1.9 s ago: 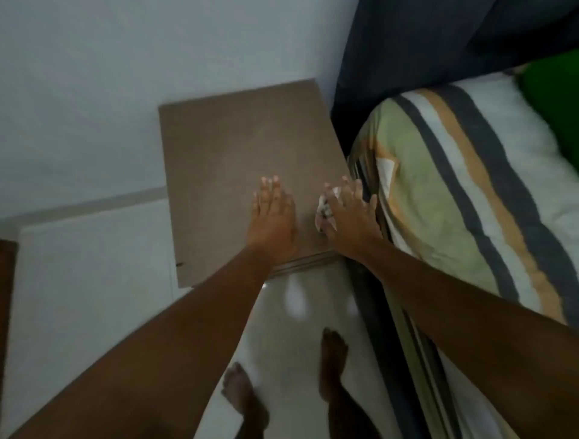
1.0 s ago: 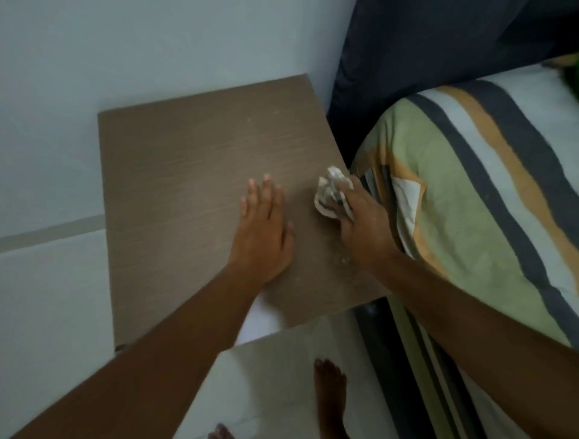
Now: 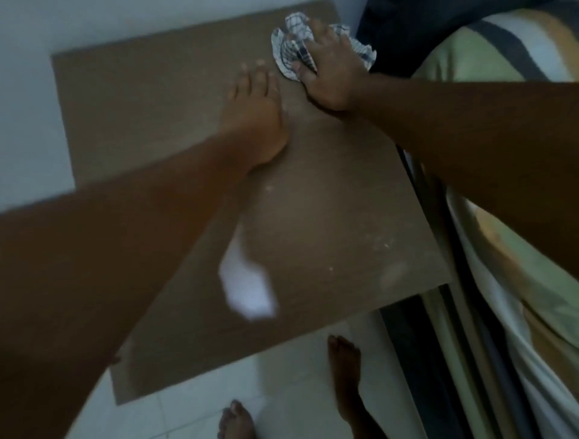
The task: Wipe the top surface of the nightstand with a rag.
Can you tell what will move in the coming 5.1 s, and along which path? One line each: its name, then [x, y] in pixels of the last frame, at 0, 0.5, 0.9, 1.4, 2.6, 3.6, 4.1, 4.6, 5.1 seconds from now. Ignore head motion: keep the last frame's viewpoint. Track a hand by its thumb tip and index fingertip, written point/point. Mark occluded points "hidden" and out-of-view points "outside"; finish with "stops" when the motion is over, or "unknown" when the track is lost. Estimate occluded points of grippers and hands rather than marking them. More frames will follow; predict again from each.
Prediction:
white checkered rag: [317, 48] [381, 212] [398, 334] [315, 29] [309, 170] [307, 234] [220, 38] [238, 84] [270, 215]
left hand: [281, 106]/[268, 71] [280, 105]/[268, 74] [273, 101]/[260, 65] [219, 83]/[203, 46] [232, 111]/[222, 80] [219, 125]/[204, 90] [194, 107]/[178, 77] [186, 116]/[172, 82] [190, 160]/[179, 124]
right hand: [293, 64]/[299, 39] [367, 236]/[352, 207] [405, 357]/[374, 328] [322, 59]/[309, 15] [292, 193]/[276, 170] [319, 249]/[299, 210] [206, 43]/[207, 26] [216, 104]/[203, 80] [257, 238]/[240, 215]

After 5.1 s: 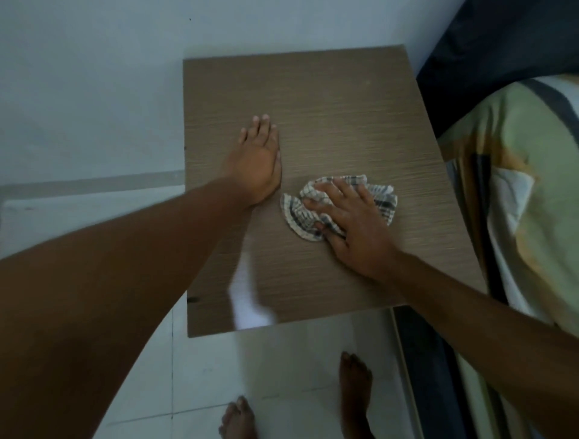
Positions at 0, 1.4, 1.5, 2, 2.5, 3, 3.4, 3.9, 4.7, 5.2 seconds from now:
white checkered rag: [335, 205] [268, 55] [260, 66] [280, 110] [293, 247] [310, 343] [273, 248] [229, 48] [253, 120] [261, 288]
left hand: [276, 152]/[271, 124] [235, 126]/[226, 99] [235, 127]/[227, 101] [232, 127]/[224, 100] [232, 126]/[225, 102] [233, 129]/[226, 106] [222, 125]/[214, 99] [198, 111]/[177, 95] [200, 111]/[185, 98] [202, 109]/[187, 94]
right hand: [321, 223]/[308, 203] [268, 47]/[272, 46] [258, 59]/[266, 53] [264, 120]/[261, 99] [291, 272]/[262, 246] [309, 367]/[274, 349] [290, 252]/[270, 223] [249, 61]/[236, 36] [234, 133]/[227, 116] [252, 313]/[224, 284]

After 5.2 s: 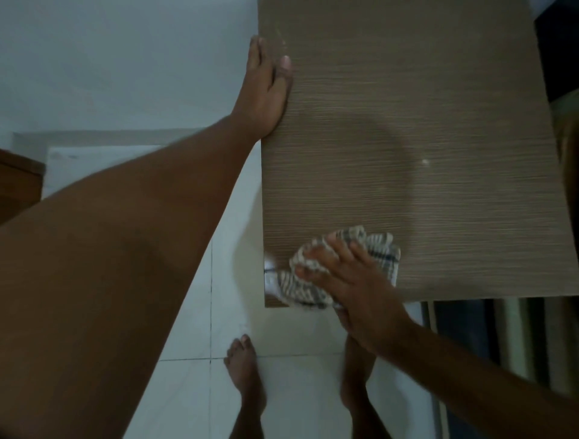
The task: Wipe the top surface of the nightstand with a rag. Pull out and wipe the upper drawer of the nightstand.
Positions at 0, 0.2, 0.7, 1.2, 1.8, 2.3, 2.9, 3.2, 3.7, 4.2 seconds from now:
white checkered rag: [339, 266] [335, 331] [319, 115] [295, 16] [315, 113] [318, 213] [320, 356] [345, 353] [358, 326] [348, 399]
upper wooden drawer: hidden hidden hidden hidden hidden hidden [401, 292] [401, 292] [389, 293] [394, 333]
left hand: [286, 61]/[265, 41] [286, 61]/[264, 40] [275, 31]/[255, 29] [262, 23]/[279, 42] [266, 47]/[266, 88] [271, 133]/[275, 157] [237, 263]/[244, 254] [293, 337]/[269, 304] [287, 307]/[278, 289] [283, 344]/[276, 331]
right hand: [327, 290]/[301, 258] [325, 347]/[300, 336] [338, 125]/[324, 87] [270, 22]/[270, 8] [286, 136]/[275, 107] [301, 239]/[282, 215] [340, 366]/[317, 337] [358, 362]/[349, 340] [372, 333]/[368, 319] [355, 406]/[352, 390]

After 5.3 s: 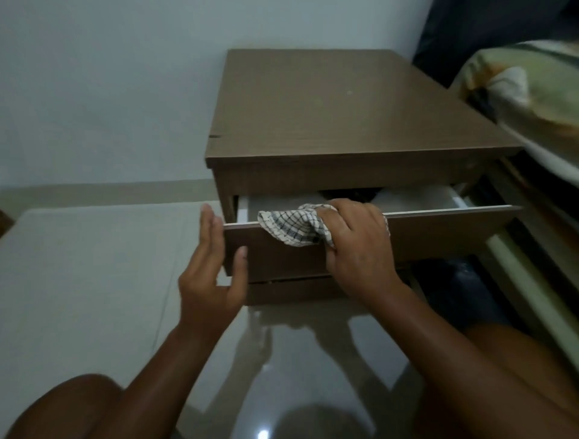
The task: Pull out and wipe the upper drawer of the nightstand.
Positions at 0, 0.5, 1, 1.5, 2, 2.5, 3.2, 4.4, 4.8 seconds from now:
white checkered rag: [309, 225] [460, 205] [514, 159] [272, 231] [388, 215] [486, 188] [347, 196] [339, 218] [459, 204]
upper wooden drawer: [366, 243] [353, 253] [354, 249] [364, 244] [365, 245] [361, 244] [359, 212] [351, 225] [351, 225]
left hand: [240, 249]/[215, 218] [246, 253]/[214, 218] [242, 255]/[208, 217] [239, 256]/[237, 236] [244, 250]/[213, 213] [231, 241]/[214, 211] [227, 208]/[213, 186] [247, 240]/[220, 204] [247, 241]/[220, 202]
right hand: [333, 234]/[323, 211] [481, 217]/[471, 209] [535, 169]/[518, 165] [254, 242]/[251, 216] [384, 220]/[377, 206] [507, 199]/[494, 200] [356, 205]/[350, 193] [322, 219]/[327, 195] [448, 212]/[477, 188]

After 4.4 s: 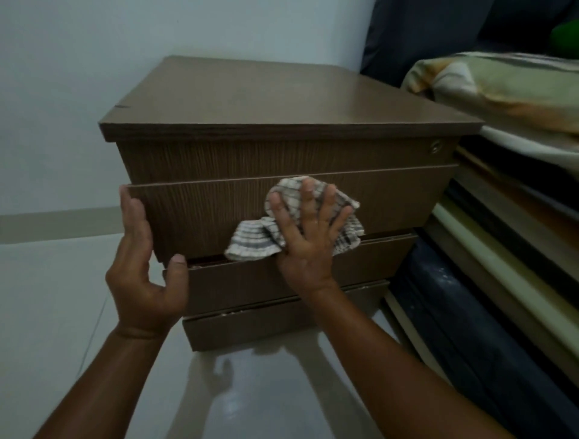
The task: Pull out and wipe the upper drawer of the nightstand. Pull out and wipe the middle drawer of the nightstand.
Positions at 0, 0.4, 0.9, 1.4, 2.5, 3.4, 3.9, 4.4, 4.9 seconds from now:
white checkered rag: [299, 220] [429, 196] [271, 225] [249, 224] [424, 210] [216, 287] [250, 281] [386, 256] [405, 218]
middle wooden drawer: [294, 276] [294, 276] [294, 276] [294, 276] [294, 276] [316, 294] [311, 290] [301, 292] [299, 291]
left hand: [177, 251]/[136, 203] [177, 253]/[135, 200] [159, 242]/[127, 193] [192, 235]/[134, 195] [150, 273]/[159, 267] [188, 325]/[185, 301] [200, 313]/[166, 277] [201, 299]/[157, 270] [202, 298]/[157, 271]
right hand: [280, 225]/[281, 190] [418, 205]/[445, 176] [259, 226]/[291, 192] [232, 235]/[229, 194] [412, 222]/[428, 202] [219, 295]/[206, 253] [243, 287]/[236, 267] [369, 258]/[370, 246] [410, 238]/[411, 225]

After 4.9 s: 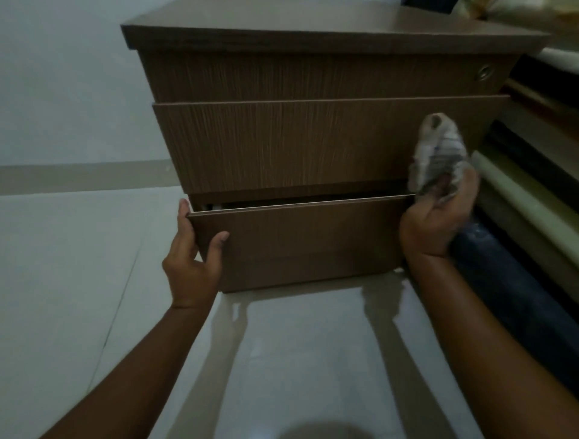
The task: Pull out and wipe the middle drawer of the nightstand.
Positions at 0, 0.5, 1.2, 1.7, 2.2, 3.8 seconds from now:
white checkered rag: [438, 158] [242, 220] [409, 204] [475, 178] [313, 205] [457, 207]
middle wooden drawer: [318, 231] [324, 226] [314, 230] [320, 226] [322, 220] [318, 219]
left hand: [223, 232]/[182, 203] [217, 237]/[195, 213] [225, 234]/[181, 203] [204, 233]/[184, 206] [201, 226]/[183, 197] [206, 249]/[187, 208]
right hand: [442, 179]/[445, 165] [235, 222]/[229, 201] [401, 211]/[397, 191] [473, 196]/[481, 177] [313, 203]/[314, 190] [432, 218]/[445, 212]

